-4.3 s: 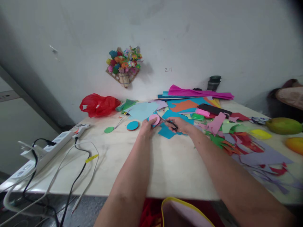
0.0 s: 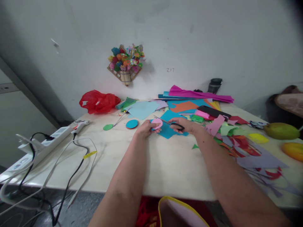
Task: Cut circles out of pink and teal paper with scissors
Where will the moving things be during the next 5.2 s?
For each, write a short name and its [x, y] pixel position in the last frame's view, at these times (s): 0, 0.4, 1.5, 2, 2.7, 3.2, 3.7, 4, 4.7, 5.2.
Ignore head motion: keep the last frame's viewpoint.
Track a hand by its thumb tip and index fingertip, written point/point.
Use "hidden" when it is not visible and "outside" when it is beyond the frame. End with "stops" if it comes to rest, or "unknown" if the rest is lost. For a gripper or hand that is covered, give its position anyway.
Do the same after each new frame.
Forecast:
pink and teal layered paper circle: [157, 124] [157, 124] [158, 125] [159, 125] [159, 126] [159, 126] [161, 126] [165, 129] [162, 120] [161, 119]
black-handled scissors: [170, 124] [170, 125] [172, 124] [172, 126] [172, 126] [172, 125] [171, 117] [169, 119] [171, 112] [172, 112]
left hand: [161, 123]/[161, 126] [162, 125]/[161, 127] [163, 126]/[163, 125] [164, 127]/[164, 126] [164, 127]/[163, 127] [163, 127]/[162, 128] [166, 128]/[166, 120] [170, 130]/[168, 120] [165, 121]/[163, 119] [165, 118]/[162, 118]

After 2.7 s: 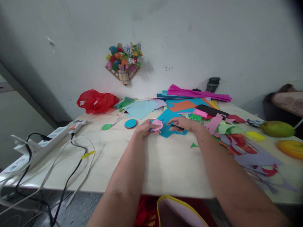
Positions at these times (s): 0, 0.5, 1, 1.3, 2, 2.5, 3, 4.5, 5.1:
pink and teal layered paper circle: [157, 125] [157, 125] [160, 125] [163, 128] [160, 119] [159, 118] [156, 117] [153, 116] [154, 116]
black-handled scissors: [171, 125] [171, 124] [169, 116] [168, 118] [169, 111] [170, 112] [170, 113] [164, 120] [164, 120]
left hand: [162, 126]/[162, 126] [162, 126]/[161, 128] [164, 127]/[164, 119] [168, 129]/[167, 119] [164, 120]/[161, 118] [164, 117]/[161, 117] [160, 115]/[158, 116] [155, 113]/[154, 115] [157, 113]/[155, 115]
right hand: [168, 129]/[166, 126] [169, 130]/[168, 126] [165, 123]/[167, 118] [164, 123]/[164, 116] [164, 115]/[167, 110] [164, 113]/[169, 111] [164, 113]/[167, 113] [159, 122]/[163, 124] [160, 121]/[163, 124]

